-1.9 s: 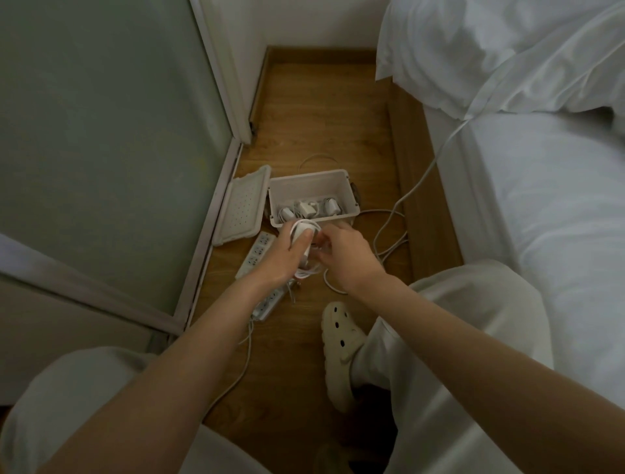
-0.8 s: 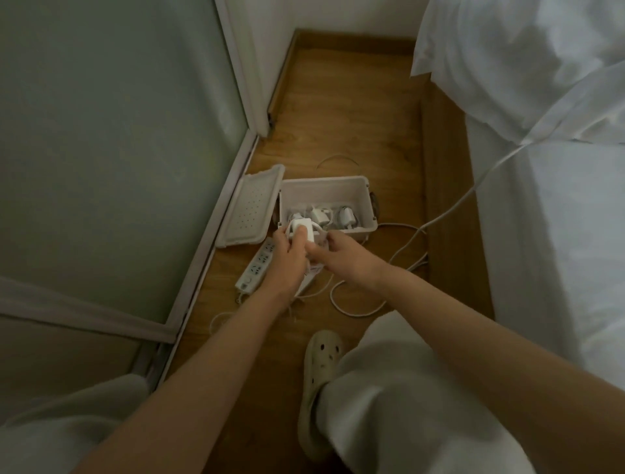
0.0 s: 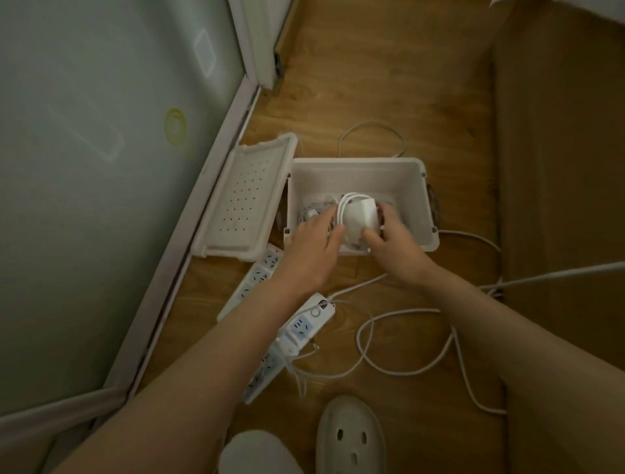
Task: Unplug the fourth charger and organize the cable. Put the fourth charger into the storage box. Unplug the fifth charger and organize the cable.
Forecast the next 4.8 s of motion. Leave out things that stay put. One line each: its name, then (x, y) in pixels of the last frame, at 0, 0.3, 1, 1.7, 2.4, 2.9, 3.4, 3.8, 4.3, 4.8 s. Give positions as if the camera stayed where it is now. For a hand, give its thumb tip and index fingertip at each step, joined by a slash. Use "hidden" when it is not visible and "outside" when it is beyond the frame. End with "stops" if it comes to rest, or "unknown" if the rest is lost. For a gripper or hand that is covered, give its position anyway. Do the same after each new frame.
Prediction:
small white charger with coiled cable: (359, 215) (386, 202) (368, 231) stops
large white charger with long cable: (286, 347) (286, 347) (286, 347) (286, 347) (282, 351) (283, 348) (299, 350) (315, 337) (307, 309) outside
long white power strip: (288, 348) (288, 348) (288, 348) (288, 348) (280, 341) (286, 341) (305, 340) (301, 351) stops
left hand: (344, 222)/(347, 208) (318, 251)/(329, 236) (315, 245)/(328, 236) (242, 323)/(248, 317) (250, 389)/(253, 358) (246, 375)/(252, 365) (262, 370)/(260, 368) (269, 377)/(264, 376) (291, 291)/(297, 270) (232, 457)/(236, 311)
right hand: (360, 227)/(361, 201) (385, 207)/(390, 192) (374, 229)/(387, 222) (294, 325)/(295, 326) (280, 347)/(282, 342) (283, 347)/(286, 341) (296, 358)/(300, 347) (316, 347)/(314, 325) (301, 321)/(294, 276) unknown

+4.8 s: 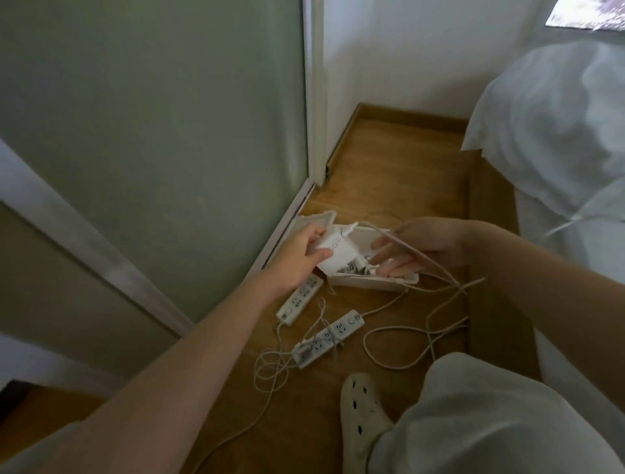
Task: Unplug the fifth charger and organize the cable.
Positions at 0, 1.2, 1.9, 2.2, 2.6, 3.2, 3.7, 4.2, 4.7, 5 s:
large white charger with long cable: (336, 251) (311, 276) (339, 328) (302, 334) (282, 300) (259, 282) (269, 282) (288, 363) (276, 353) (258, 311)
left hand: (331, 248)/(332, 229) (317, 257)/(316, 251) (360, 305)/(369, 309) (321, 317)/(325, 292) (291, 278)/(280, 262) (255, 261)/(259, 268) (265, 263)/(275, 279) (301, 352)/(312, 331) (295, 332)/(291, 301) (265, 297)/(256, 274)
right hand: (379, 243)/(366, 252) (346, 273)/(329, 305) (350, 337)/(362, 363) (358, 296)/(381, 300) (328, 288)/(331, 301) (292, 361)/(290, 377) (306, 374)/(300, 400) (346, 337)/(347, 352) (321, 323)/(341, 348) (336, 310)/(345, 329)

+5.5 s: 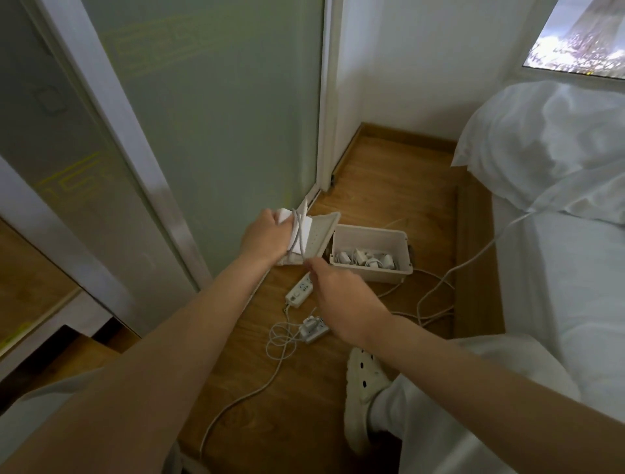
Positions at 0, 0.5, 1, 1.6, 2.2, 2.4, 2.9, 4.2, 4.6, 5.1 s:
large white charger with long cable: (296, 232) (309, 219) (277, 290) (283, 266) (283, 219) (281, 200) (286, 298) (297, 317) (282, 310) (339, 300)
left hand: (293, 209)/(286, 220) (300, 206)/(311, 214) (294, 274)/(297, 274) (286, 241)/(269, 248) (270, 218)/(285, 225) (267, 195)/(285, 204) (294, 281)/(281, 282) (305, 301)/(307, 309) (291, 296)/(273, 298) (329, 288)/(327, 299)
right hand: (314, 277)/(300, 264) (325, 265)/(332, 283) (325, 244)/(333, 252) (294, 248)/(308, 274) (290, 271)/(289, 295) (307, 296)/(311, 320) (325, 271)/(334, 290) (333, 304)/(334, 312) (327, 289)/(335, 302) (348, 332)/(337, 326)

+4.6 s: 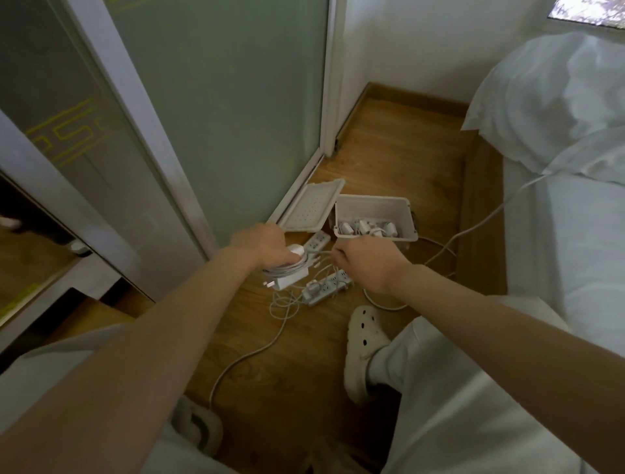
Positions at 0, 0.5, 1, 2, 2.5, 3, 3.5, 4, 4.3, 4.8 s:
large white charger with long cable: (289, 269) (345, 262) (395, 219) (382, 233) (398, 215) (356, 254) (370, 231) (356, 218) (364, 210) (347, 262)
left hand: (297, 255)/(279, 258) (335, 250)/(332, 262) (392, 208)/(400, 215) (379, 219)/(366, 230) (390, 211)/(396, 219) (372, 246)/(360, 251) (373, 228)/(372, 220) (352, 206)/(344, 221) (354, 207)/(363, 214) (359, 246)/(346, 255)
right hand: (335, 248)/(342, 261) (353, 291)/(343, 286) (393, 267)/(386, 272) (395, 252)/(385, 249) (384, 258)/(374, 263) (399, 241)/(397, 253) (410, 223)/(404, 238) (367, 260)/(357, 247) (361, 272)/(350, 263) (391, 250)/(385, 262)

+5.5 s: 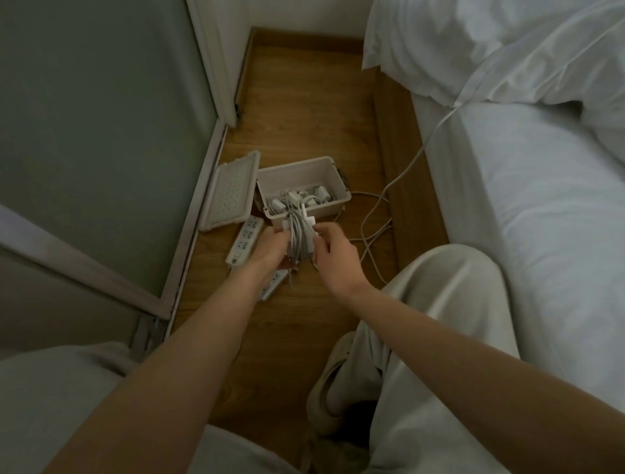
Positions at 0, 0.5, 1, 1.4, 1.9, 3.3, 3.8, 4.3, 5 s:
large white charger with long cable: (302, 236) (321, 226) (316, 254) (324, 258) (323, 258) (323, 249) (312, 264) (347, 235) (308, 238)
left hand: (295, 232)/(296, 234) (334, 229)/(328, 228) (328, 254)/(308, 243) (324, 246)/(320, 243) (329, 244)/(329, 242) (324, 220)/(337, 234) (322, 244)/(324, 251) (355, 237)/(338, 221) (321, 223)/(309, 224)
right hand: (317, 231)/(311, 224) (329, 240)/(320, 236) (350, 254)/(324, 232) (366, 208)/(348, 184) (368, 226)/(341, 221) (334, 230)/(325, 217) (337, 255)/(330, 248) (389, 207)/(383, 204) (350, 228)/(343, 225)

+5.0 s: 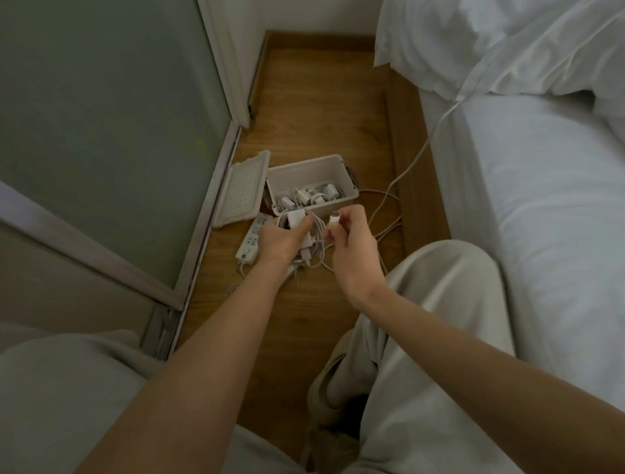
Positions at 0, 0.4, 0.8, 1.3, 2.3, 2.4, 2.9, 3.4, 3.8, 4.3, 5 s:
large white charger with long cable: (301, 231) (303, 243) (310, 224) (330, 220) (339, 222) (338, 221) (327, 224) (337, 216) (335, 223) (318, 228) (318, 239)
left hand: (316, 216)/(306, 218) (315, 226)/(310, 229) (320, 205)/(318, 213) (342, 201)/(340, 209) (358, 210)/(349, 184) (354, 206)/(347, 190) (339, 213)/(329, 189) (346, 195)/(344, 206) (352, 195)/(343, 219) (331, 205)/(325, 220) (330, 223)/(315, 203)
right hand: (338, 220)/(331, 217) (371, 227)/(365, 225) (340, 232)/(326, 232) (353, 227)/(358, 216) (375, 232)/(362, 222) (377, 227)/(359, 218) (369, 225)/(352, 214) (374, 214)/(352, 211) (372, 216)/(374, 193) (350, 200)/(344, 207) (361, 220)/(360, 220)

